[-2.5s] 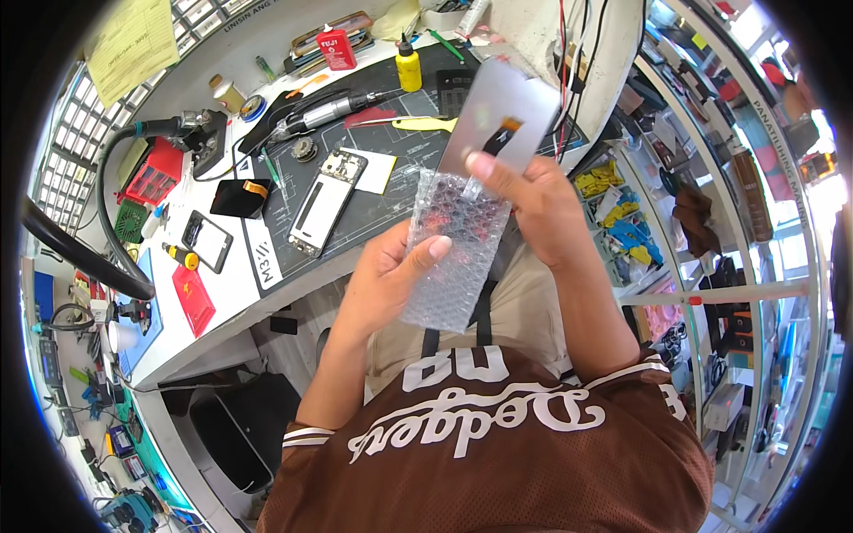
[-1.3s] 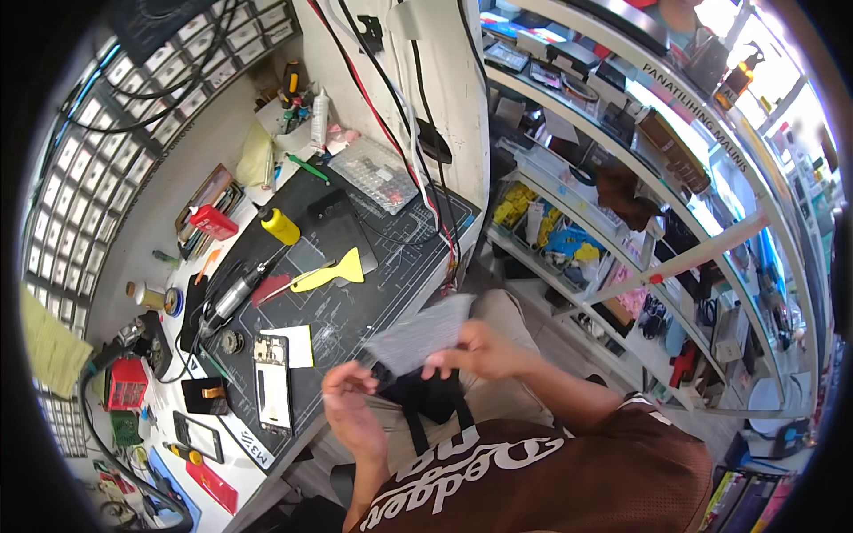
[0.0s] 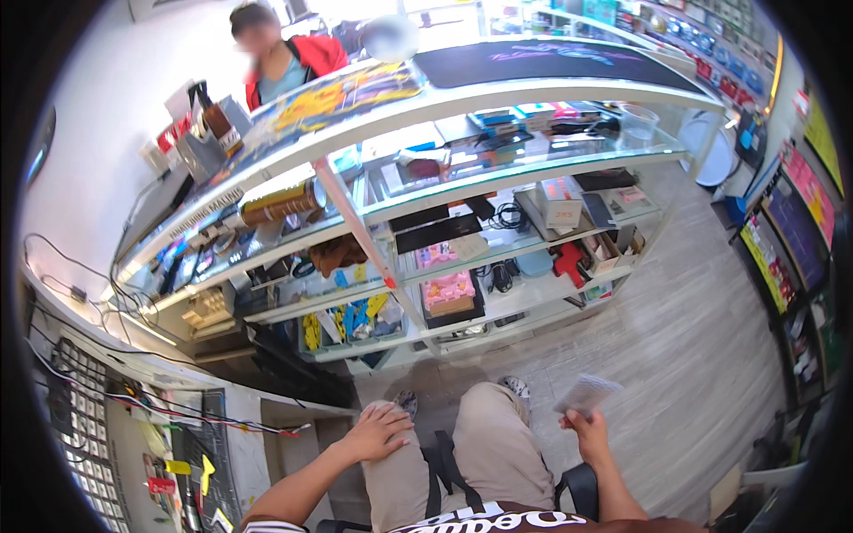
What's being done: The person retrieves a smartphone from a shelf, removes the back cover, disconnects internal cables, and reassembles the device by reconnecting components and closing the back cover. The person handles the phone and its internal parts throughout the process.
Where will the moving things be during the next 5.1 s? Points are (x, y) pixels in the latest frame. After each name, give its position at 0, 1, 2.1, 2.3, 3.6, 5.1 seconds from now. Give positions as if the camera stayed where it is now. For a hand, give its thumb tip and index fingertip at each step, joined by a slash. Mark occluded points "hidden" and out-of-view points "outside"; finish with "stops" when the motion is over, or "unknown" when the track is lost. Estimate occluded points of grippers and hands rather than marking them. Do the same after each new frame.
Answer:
bubble wrap sleeve: (586, 394) (636, 459) (788, 382) (802, 370) hidden hidden
silver phone screen panel with flex cable: (584, 397) (633, 462) (786, 382) (801, 370) hidden hidden
left hand: (406, 443)/(408, 428) (457, 398)/(448, 395) (627, 319)/(618, 321) (646, 302)/(640, 301) unknown
right hand: (569, 413)/(568, 410) (619, 471)/(619, 471) (780, 379)/(777, 381) (796, 365)/(793, 368) unknown

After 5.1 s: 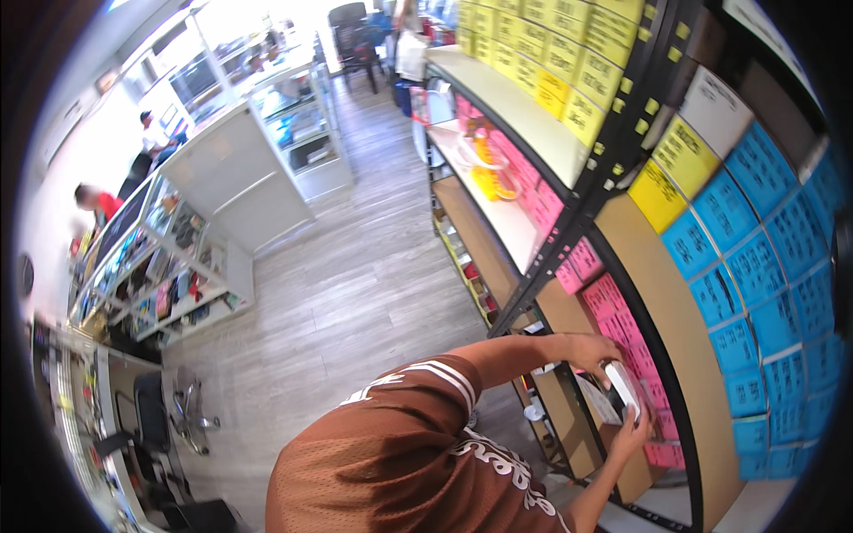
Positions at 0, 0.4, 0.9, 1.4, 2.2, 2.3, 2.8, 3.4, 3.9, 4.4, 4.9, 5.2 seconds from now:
black office chair: (151, 416) (151, 416) (151, 416) (151, 416) (151, 416) (151, 416) (150, 409) hidden hidden (153, 400) (152, 404) (142, 400)
left hand: (603, 390)/(620, 364) (611, 387)/(622, 370) (372, 365)/(376, 357) (195, 413)/(199, 416) (146, 392)/(151, 396) (130, 386)/(134, 389) (131, 398)/(125, 403) (134, 418)/(131, 424) (122, 408)/(121, 414) (131, 429)/(133, 437) (137, 439)/(143, 451) (108, 411)/(110, 414)
right hand: (632, 408)/(645, 400) (627, 415)/(636, 406) (403, 352)/(406, 348) (222, 350)/(227, 348) (123, 341)/(126, 341) (128, 333)/(131, 333) (163, 310)/(169, 310) (148, 326)/(153, 326) (150, 369)/(155, 373) (130, 355)/(136, 353) (121, 357)/(125, 350) (96, 369)/(97, 366)

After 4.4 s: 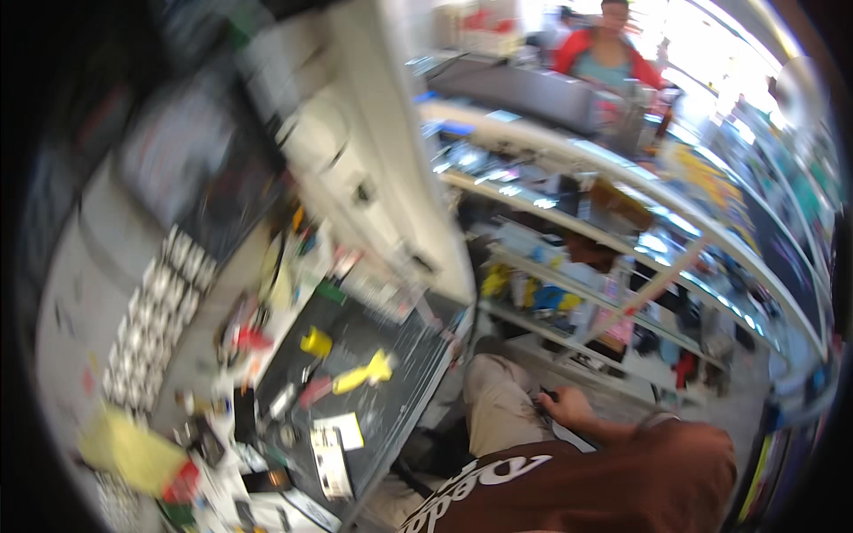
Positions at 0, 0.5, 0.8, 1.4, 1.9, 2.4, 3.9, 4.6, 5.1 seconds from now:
bubble-wrapped phone part: (377, 290) (377, 290) (377, 290) (388, 272) (395, 388) (389, 434) (387, 430) (385, 425) (388, 414)
black smartphone with white sticker: hidden hidden hidden hidden hidden hidden (568, 143) (582, 164) (580, 216)
left hand: (384, 517)/(364, 520) outside (394, 524)/(373, 513) (384, 454)/(384, 443) (347, 404)/(351, 378) (347, 443)/(352, 419) (347, 450)/(347, 430) (342, 441)/(346, 419) (345, 423)/(353, 399)
right hand: (539, 395)/(551, 397) (522, 390)/(537, 378) (412, 379)/(412, 363) (397, 288)/(397, 278) (435, 390)/(425, 380) (553, 162)/(557, 145) (580, 146)/(586, 136) (594, 170)/(597, 161) (605, 230)/(602, 219)

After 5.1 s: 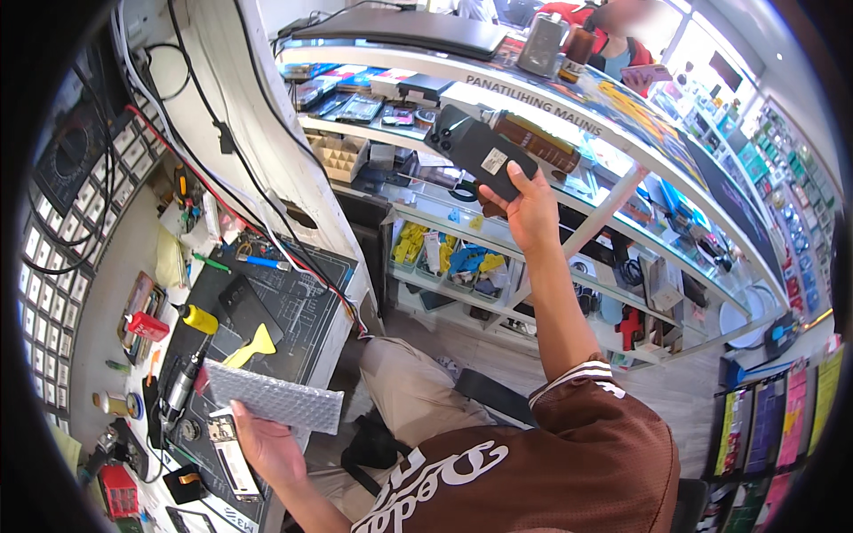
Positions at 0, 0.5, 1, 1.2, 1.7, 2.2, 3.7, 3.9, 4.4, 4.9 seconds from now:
bubble-wrapped phone part: (273, 397) (263, 383) (260, 404) (266, 409) (267, 413) (262, 421) (265, 421) (268, 423) (282, 427) (279, 432)
black smartphone with white sticker: (481, 152) (484, 161) (499, 154) (500, 156) (493, 164) (491, 164) (497, 148) (517, 132) (562, 114) (551, 115)
left hand: (231, 411)/(238, 382) (228, 384)/(239, 361) (229, 405)/(238, 380) (234, 411)/(242, 385) (234, 415)/(241, 387) (227, 428)/(234, 395) (226, 428)/(235, 394) (230, 430)/(237, 397) (241, 436)/(246, 401) (240, 444)/(243, 411)
right hand: (513, 164)/(510, 154) (533, 183)/(519, 173) (544, 195)/(522, 179) (543, 198)/(519, 179) (538, 203)/(513, 185) (537, 203)/(510, 185) (535, 180)/(511, 169) (552, 156)/(531, 146) (587, 137)/(561, 120) (576, 137)/(552, 123)

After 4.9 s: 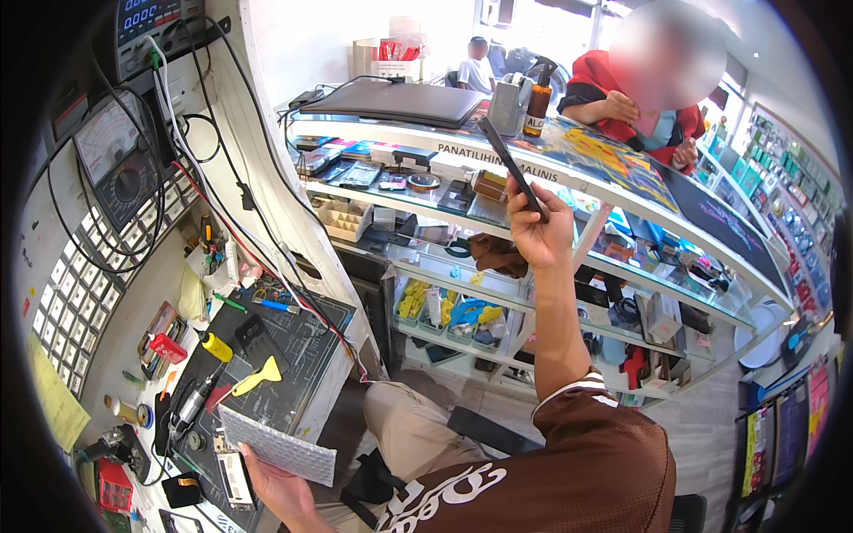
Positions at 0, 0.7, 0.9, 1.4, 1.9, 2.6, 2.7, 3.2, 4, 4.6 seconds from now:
bubble-wrapped phone part: (277, 446) (280, 451) (282, 450) (281, 448) (281, 447) (286, 451) (286, 448) (284, 448) (290, 450) (294, 451)
left hand: (240, 449)/(247, 425) (241, 458)/(249, 432) (242, 455)/(249, 430) (241, 451)/(249, 427) (241, 450)/(250, 426) (247, 453)/(254, 430) (248, 453)/(254, 430) (253, 451)/(258, 430) (255, 452)/(262, 431) (258, 456)/(263, 434)
right hand: (537, 185)/(515, 176) (536, 195)/(508, 184) (536, 194)/(508, 184) (535, 190)/(513, 183) (541, 187)/(525, 180) (549, 188)/(530, 177) (549, 188)/(531, 180) (550, 190)/(529, 180) (546, 197)/(529, 186) (538, 202)/(514, 193)

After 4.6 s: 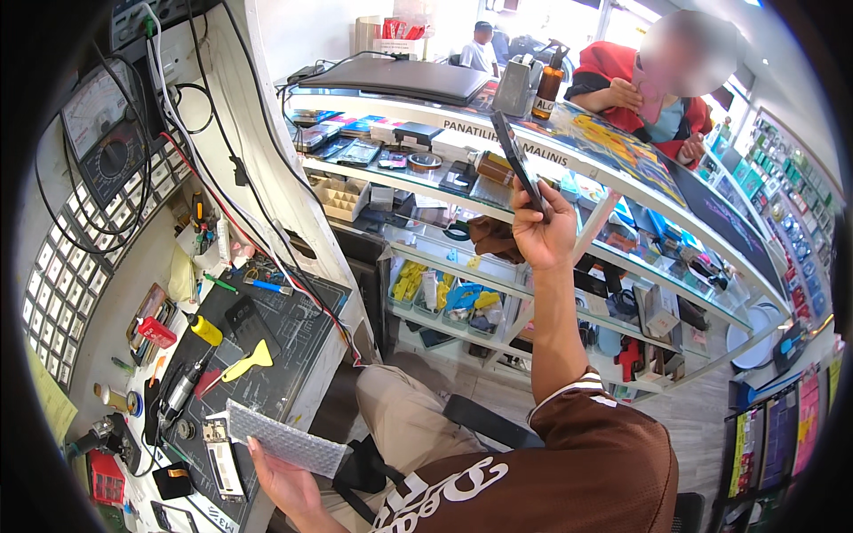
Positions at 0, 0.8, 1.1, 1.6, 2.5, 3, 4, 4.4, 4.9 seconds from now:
bubble-wrapped phone part: (285, 440) (284, 443) (283, 443) (277, 455) (269, 482) (271, 484) (263, 491) (266, 491) (276, 482)
black smartphone with white sticker: (520, 165) (516, 162) (517, 157) (519, 150) (514, 145) (513, 143) (499, 148) (477, 154) (423, 205)
left hand: (248, 445)/(254, 421) (248, 447)/(253, 425) (247, 448)/(250, 425) (241, 451)/(242, 431) (233, 458)/(256, 423) (235, 461)/(258, 429) (239, 467)/(254, 431) (239, 468)/(252, 435) (249, 459)/(265, 427)
right hand: (545, 185)/(521, 174) (537, 179)/(522, 169) (537, 179)/(513, 160) (529, 173)/(507, 158) (529, 169)/(509, 153) (528, 167)/(509, 151) (529, 172)/(510, 163) (513, 175)/(514, 158) (464, 234)/(444, 219)

